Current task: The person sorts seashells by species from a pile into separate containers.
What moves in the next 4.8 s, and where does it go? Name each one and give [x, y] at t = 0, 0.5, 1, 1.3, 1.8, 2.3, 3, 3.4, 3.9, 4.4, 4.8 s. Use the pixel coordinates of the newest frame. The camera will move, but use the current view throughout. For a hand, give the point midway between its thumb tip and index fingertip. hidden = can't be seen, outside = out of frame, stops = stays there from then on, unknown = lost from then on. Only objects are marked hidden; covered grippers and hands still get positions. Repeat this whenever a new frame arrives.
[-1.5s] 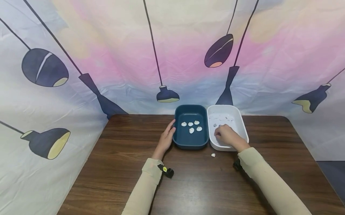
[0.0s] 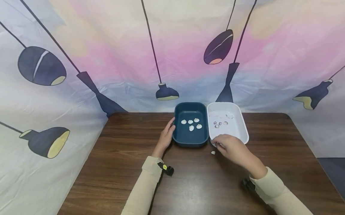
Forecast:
small white seashell: [213, 152] hidden hidden hidden hidden hidden [222, 146] [225, 140] [221, 136] [221, 132] [221, 129]
right hand: [211, 145] [208, 161] [210, 159] [211, 159] [213, 161] [215, 162] [219, 148] [219, 141] [219, 138] stops

